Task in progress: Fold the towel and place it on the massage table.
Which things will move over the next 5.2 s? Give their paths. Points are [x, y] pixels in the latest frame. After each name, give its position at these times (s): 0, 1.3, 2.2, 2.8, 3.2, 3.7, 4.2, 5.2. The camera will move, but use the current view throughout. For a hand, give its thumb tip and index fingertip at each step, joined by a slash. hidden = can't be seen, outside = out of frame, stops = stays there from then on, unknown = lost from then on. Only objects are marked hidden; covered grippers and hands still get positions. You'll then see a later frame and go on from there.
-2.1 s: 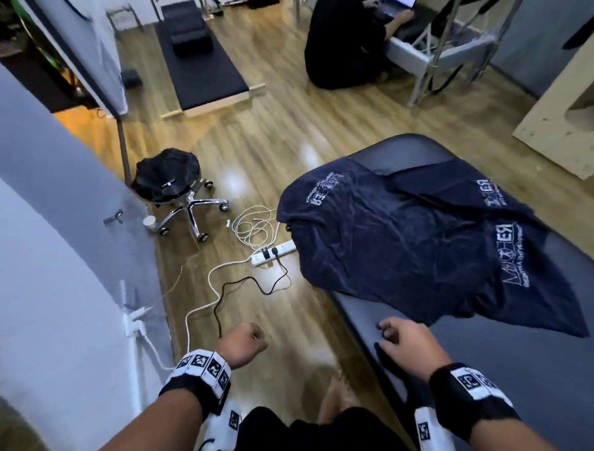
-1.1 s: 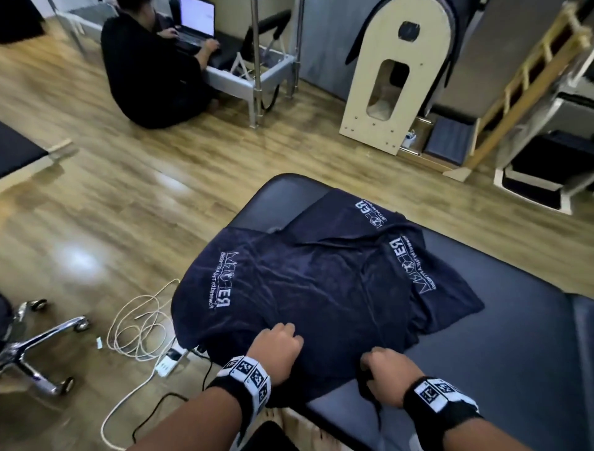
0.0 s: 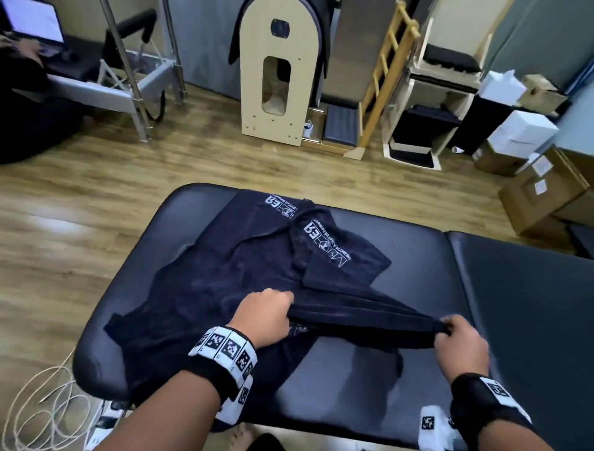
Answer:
navy towel with white logo: [339, 321] [562, 368] [543, 365] [545, 357] [548, 312] outside outside outside
left hand: [286, 317]/[293, 312] [549, 336]/[550, 341] [538, 329]/[532, 323] [495, 300]/[490, 300] [525, 224]/[524, 228] outside [572, 323]/[566, 324] outside/[591, 404]
right hand: [450, 341]/[442, 327] outside outside/[579, 338] outside outside outside outside outside

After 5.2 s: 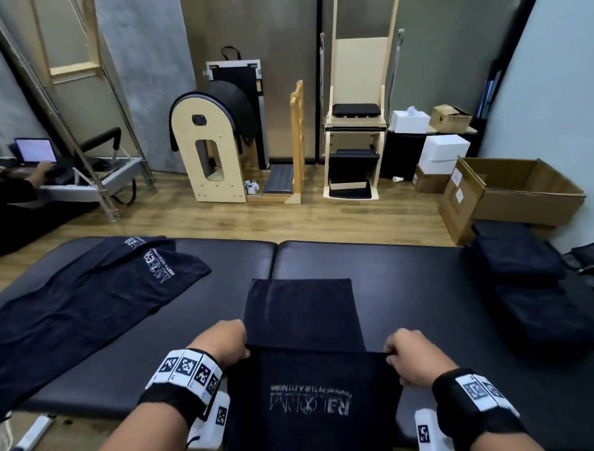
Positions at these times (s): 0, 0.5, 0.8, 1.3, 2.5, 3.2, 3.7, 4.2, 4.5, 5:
navy towel with white logo: [308, 363] [299, 330] [299, 329] [299, 331] [292, 254] [295, 290] [292, 282] [291, 286] [296, 293] [313, 304]
left hand: [247, 349]/[241, 343] [246, 285]/[244, 286] [253, 286]/[251, 286] [254, 288]/[257, 285] [233, 286]/[238, 284] [241, 301]/[242, 300] [241, 270]/[241, 269] [252, 282]/[251, 278] [260, 304]/[252, 301] [283, 343]/[278, 341]
right hand: [396, 354]/[394, 363] [355, 287]/[351, 289] [351, 286]/[348, 288] [347, 292]/[344, 288] [359, 276]/[352, 278] [352, 287]/[352, 290] [337, 254]/[335, 255] [319, 281]/[319, 278] [311, 283]/[310, 280] [319, 319]/[321, 315]

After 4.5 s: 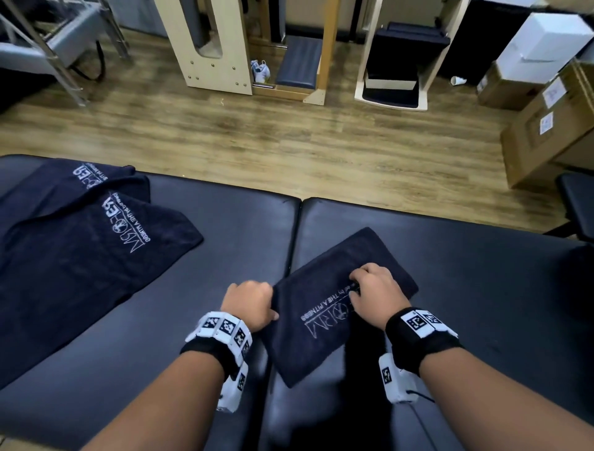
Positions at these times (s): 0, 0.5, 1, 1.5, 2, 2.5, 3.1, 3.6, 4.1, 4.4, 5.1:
navy towel with white logo: [329, 302] [357, 333] [362, 327] [375, 298] [370, 281] [366, 305] [430, 428] outside outside outside outside
left hand: [276, 313]/[264, 307] [309, 396]/[301, 385] [296, 437]/[299, 408] [339, 301]/[344, 289] [351, 265]/[328, 266] [351, 306]/[332, 299] [419, 416]/[402, 401] outside outside outside outside
right hand: [353, 291]/[351, 280] [363, 355]/[364, 345] [373, 427]/[368, 395] [399, 322]/[399, 308] [399, 276]/[411, 288] [393, 303]/[403, 314] outside outside outside outside outside

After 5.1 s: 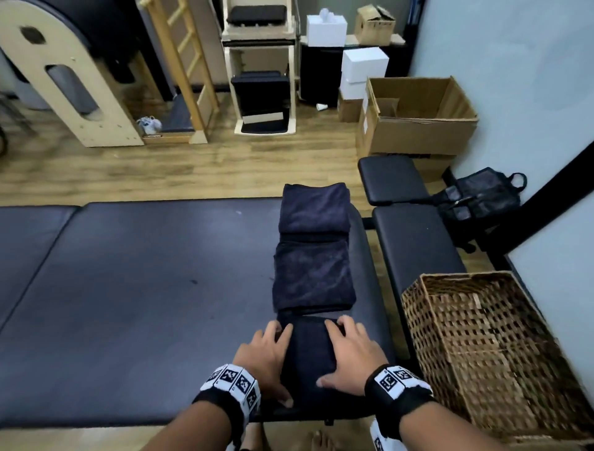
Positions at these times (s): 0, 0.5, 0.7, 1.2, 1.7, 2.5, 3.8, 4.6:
navy towel with white logo: [311, 358] [318, 345] [318, 345] hidden hidden hidden hidden hidden
left hand: [288, 403]/[287, 326] [196, 436]/[190, 425] outside outside outside outside outside outside
right hand: [317, 380]/[328, 324] [259, 378]/[266, 362] [218, 410]/[225, 403] outside outside outside outside outside

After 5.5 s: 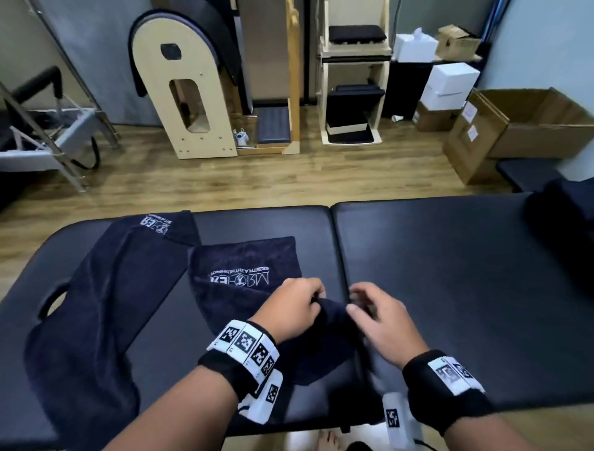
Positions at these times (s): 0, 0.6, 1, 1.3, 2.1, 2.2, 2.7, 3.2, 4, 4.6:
navy towel with white logo: [274, 307] [284, 313] [290, 308] [279, 269] [287, 143] [302, 190] [317, 289] [322, 309] [314, 289] [315, 289]
left hand: [312, 305]/[320, 304] [275, 314]/[272, 311] [225, 273]/[230, 275] [204, 181]/[214, 184] [167, 119]/[178, 113] [195, 190]/[203, 189] [247, 368]/[250, 366] [247, 299]/[245, 307] [257, 231]/[258, 235] [260, 226]/[259, 226]
right hand: [350, 309]/[350, 296] [383, 290]/[378, 285] [381, 283]/[380, 286] [349, 195]/[342, 194] [397, 125]/[390, 113] [400, 187]/[397, 180] [448, 331]/[447, 341] [419, 283]/[415, 290] [356, 227]/[356, 230] [343, 218]/[342, 216]

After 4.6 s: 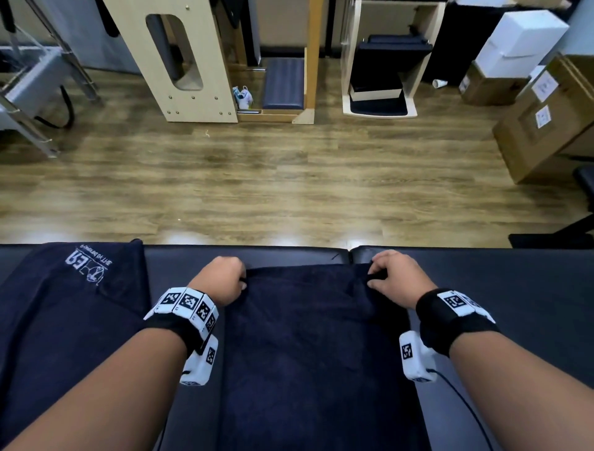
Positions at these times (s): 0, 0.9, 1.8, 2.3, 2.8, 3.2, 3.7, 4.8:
navy towel with white logo: [317, 358] [297, 201] outside [307, 421] [302, 418] outside outside [347, 405]
left hand: [242, 283]/[241, 280] [55, 183]/[63, 184] outside [214, 383]/[214, 365] [230, 422]/[220, 393] outside outside [320, 364]/[300, 354]
right hand: [372, 285]/[370, 280] [535, 183]/[536, 154] outside [392, 375]/[389, 341] [354, 431]/[354, 389] outside outside [389, 391]/[414, 383]

